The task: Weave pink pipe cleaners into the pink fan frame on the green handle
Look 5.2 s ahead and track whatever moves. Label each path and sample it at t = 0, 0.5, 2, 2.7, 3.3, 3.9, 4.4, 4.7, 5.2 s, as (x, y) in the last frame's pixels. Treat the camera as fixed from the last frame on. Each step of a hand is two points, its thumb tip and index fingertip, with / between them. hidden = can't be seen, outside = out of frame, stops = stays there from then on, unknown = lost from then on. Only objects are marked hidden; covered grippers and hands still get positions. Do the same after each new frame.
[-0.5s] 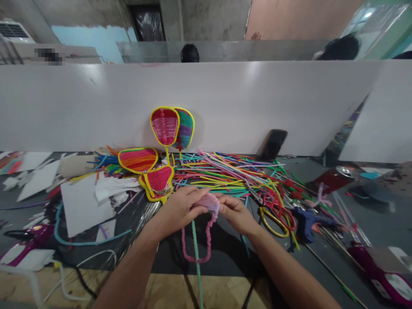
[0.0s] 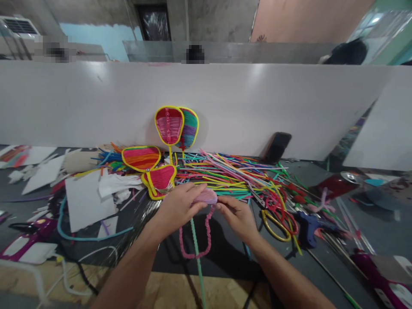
pink pipe-cleaner fan with green handle: (194, 223) (195, 225) (197, 226) (194, 236) (224, 203) (203, 209) stops
left hand: (204, 203)/(207, 185) (207, 205)/(210, 190) (207, 205)/(212, 192) (206, 205)/(206, 212) (190, 193)/(184, 189) (206, 232)/(199, 230) (206, 240)/(197, 234) (209, 241)/(200, 236) (209, 236)/(199, 231)
right hand: (216, 206)/(212, 201) (216, 209)/(209, 207) (222, 203)/(219, 211) (213, 211)/(207, 215) (247, 185)/(249, 194) (231, 194)/(231, 195) (232, 188)/(222, 196) (233, 188)/(224, 197) (229, 193)/(222, 195)

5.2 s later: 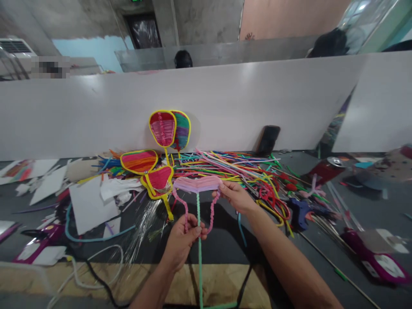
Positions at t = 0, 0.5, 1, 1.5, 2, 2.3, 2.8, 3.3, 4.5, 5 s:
pink pipe-cleaner fan with green handle: (198, 204) (199, 202) (201, 200) (190, 195) (190, 194) (192, 194) (192, 196) (193, 197) (202, 206) (198, 211)
left hand: (204, 226)/(195, 223) (204, 226)/(196, 219) (208, 226)/(204, 230) (200, 218)/(196, 219) (200, 215)/(197, 217) (202, 217)/(198, 217) (205, 221)/(199, 215) (204, 222)/(199, 218) (187, 203)/(188, 209) (168, 189)/(175, 186)
right hand: (219, 185)/(214, 189) (221, 182)/(216, 188) (222, 180)/(217, 184) (219, 186)/(212, 186) (205, 200)/(206, 205) (209, 195)/(205, 198) (213, 188)/(214, 189) (219, 185)/(217, 181) (220, 182)/(218, 186) (216, 186)/(213, 191)

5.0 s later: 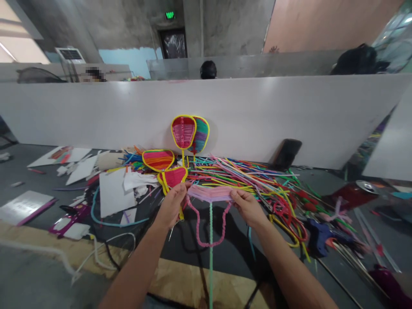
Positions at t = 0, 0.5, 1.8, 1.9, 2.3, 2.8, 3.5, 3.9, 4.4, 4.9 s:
pink pipe-cleaner fan with green handle: (210, 213) (208, 215) (200, 217) (200, 217) (200, 218) (201, 218) (200, 219) (207, 215) (214, 223) (222, 218)
left hand: (186, 187)/(191, 186) (200, 185)/(201, 179) (215, 198)/(214, 201) (215, 197)/(215, 200) (217, 197)/(216, 202) (217, 197)/(216, 201) (219, 198)/(217, 202) (212, 190)/(213, 192) (221, 198)/(221, 201) (214, 192)/(215, 195)
right hand: (231, 192)/(226, 196) (228, 193)/(224, 201) (218, 204)/(215, 205) (218, 206)/(214, 203) (217, 209)/(215, 213) (218, 209)/(216, 214) (220, 205)/(218, 206) (225, 199)/(223, 200) (229, 193)/(228, 201) (232, 195)/(228, 193)

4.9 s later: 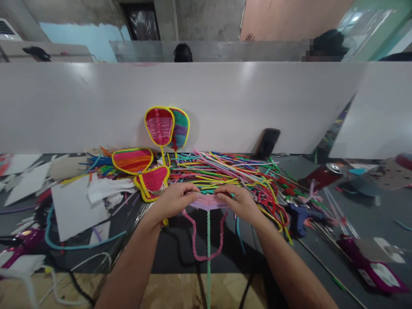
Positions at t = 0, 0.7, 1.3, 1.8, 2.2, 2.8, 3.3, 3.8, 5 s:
pink pipe-cleaner fan with green handle: (209, 222) (217, 223) (216, 227) (213, 231) (214, 234) (220, 237) (219, 233) (219, 231) (194, 217)
left hand: (198, 195)/(200, 197) (198, 185)/(201, 187) (200, 200)/(194, 209) (196, 201)/(193, 210) (197, 202)/(199, 209) (208, 220)/(206, 207) (202, 208)/(203, 212) (197, 207)/(197, 206) (172, 201)/(172, 195)
right hand: (218, 194)/(214, 193) (222, 195)/(216, 198) (219, 198)/(213, 202) (209, 212)/(197, 198) (205, 209)/(197, 203) (208, 208)/(204, 205) (210, 211)/(205, 197) (207, 210)/(202, 197) (224, 190)/(214, 191)

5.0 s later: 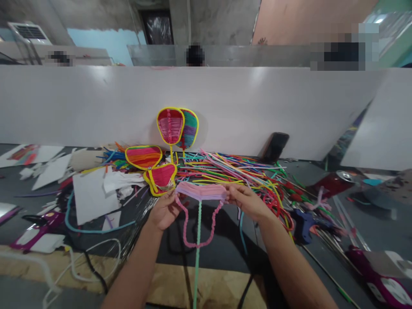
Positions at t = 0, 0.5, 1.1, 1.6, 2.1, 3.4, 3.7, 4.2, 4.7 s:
pink pipe-cleaner fan with green handle: (200, 212) (199, 215) (202, 218) (202, 215) (203, 226) (201, 220) (194, 216) (204, 221) (204, 221)
left hand: (180, 195)/(179, 190) (181, 192)/(181, 193) (184, 194)/(185, 195) (202, 210)/(202, 202) (210, 213)/(209, 216) (205, 207)/(205, 211) (198, 201)/(198, 206) (173, 226)/(180, 215) (178, 242)/(185, 226)
right hand: (230, 188)/(219, 189) (221, 195)/(220, 198) (214, 205)/(214, 202) (216, 202)/(212, 197) (215, 201)/(211, 200) (219, 194)/(213, 189) (215, 194)/(211, 191) (226, 203)/(222, 198) (280, 222)/(271, 216)

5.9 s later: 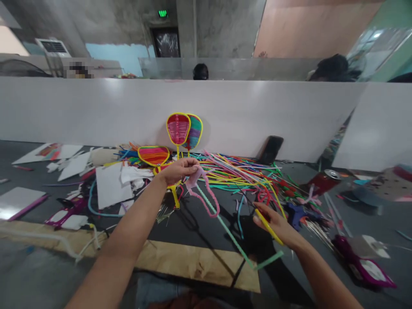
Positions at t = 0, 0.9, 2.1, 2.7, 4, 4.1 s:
pink pipe-cleaner fan with green handle: (203, 191) (200, 208) (203, 198) (203, 200) (208, 193) (212, 190)
yellow-handled scissors: (263, 220) (224, 203) (238, 207) (236, 202) stops
left hand: (199, 169)/(198, 170) (210, 178)/(208, 181) (214, 169)/(210, 171) (218, 176)/(217, 178) (194, 160)/(195, 157) (183, 159)/(183, 159)
right hand: (253, 217)/(251, 204) (220, 205)/(222, 189) (234, 193)/(229, 193) (219, 185)/(219, 189) (227, 178)/(223, 183) (231, 176)/(228, 180)

